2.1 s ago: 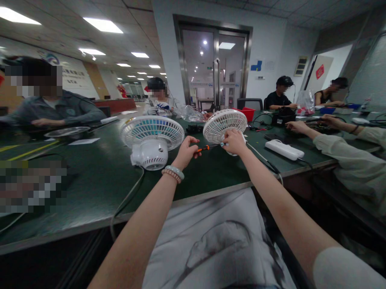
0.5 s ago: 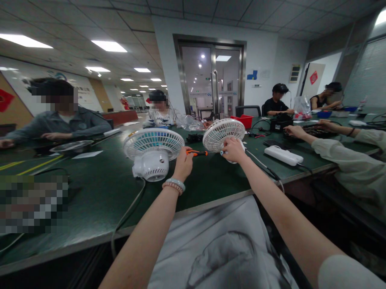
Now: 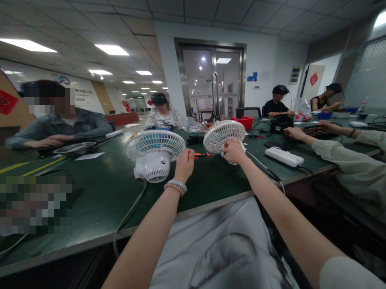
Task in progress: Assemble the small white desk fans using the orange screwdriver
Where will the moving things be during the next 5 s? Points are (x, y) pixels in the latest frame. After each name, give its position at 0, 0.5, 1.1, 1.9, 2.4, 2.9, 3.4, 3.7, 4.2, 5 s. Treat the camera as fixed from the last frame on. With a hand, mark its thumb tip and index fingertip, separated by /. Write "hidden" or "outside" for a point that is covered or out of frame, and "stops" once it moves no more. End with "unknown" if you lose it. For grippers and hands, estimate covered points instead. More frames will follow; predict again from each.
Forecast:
left hand: (193, 153)/(194, 155) (192, 156)/(196, 154) (192, 155)/(195, 154) (192, 152)/(194, 154) (192, 153)/(194, 154) (193, 153)/(194, 154) (198, 160)/(194, 150) stops

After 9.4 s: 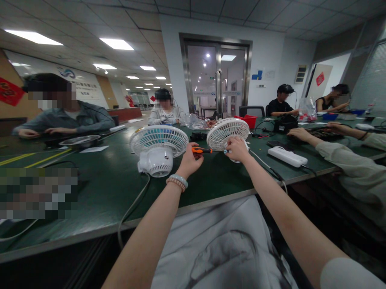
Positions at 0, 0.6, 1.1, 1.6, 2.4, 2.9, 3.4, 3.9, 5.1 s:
right hand: (226, 153)/(227, 151) (226, 153)/(227, 151) (226, 153)/(224, 148) (208, 160)/(206, 161) (206, 159)/(206, 160) (205, 160)/(205, 159) (205, 159)/(206, 158) (206, 160)/(207, 159) (221, 146)/(219, 143)

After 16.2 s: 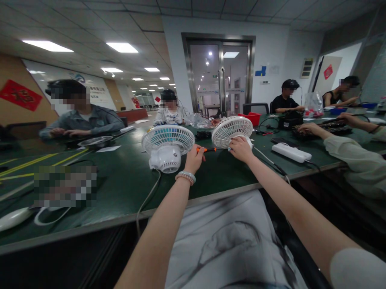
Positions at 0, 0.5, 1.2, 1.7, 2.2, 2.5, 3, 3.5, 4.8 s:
orange and black screwdriver: (207, 149) (207, 150) (207, 149) (206, 148) (206, 148) (201, 149) (204, 157) hidden (197, 158)
left hand: (203, 148)/(203, 151) (201, 152)/(201, 146) (202, 147)/(201, 151) (203, 147)/(200, 149) (201, 146)/(198, 148) (202, 149)/(198, 149) (206, 162)/(201, 156) (210, 155)/(205, 149) unknown
right hand: (230, 150)/(229, 148) (230, 150)/(229, 148) (228, 152)/(229, 148) (228, 151)/(229, 148) (228, 150)/(229, 149) (228, 148)/(228, 148) (242, 141)/(238, 130) (251, 145)/(249, 148) (244, 139)/(240, 140)

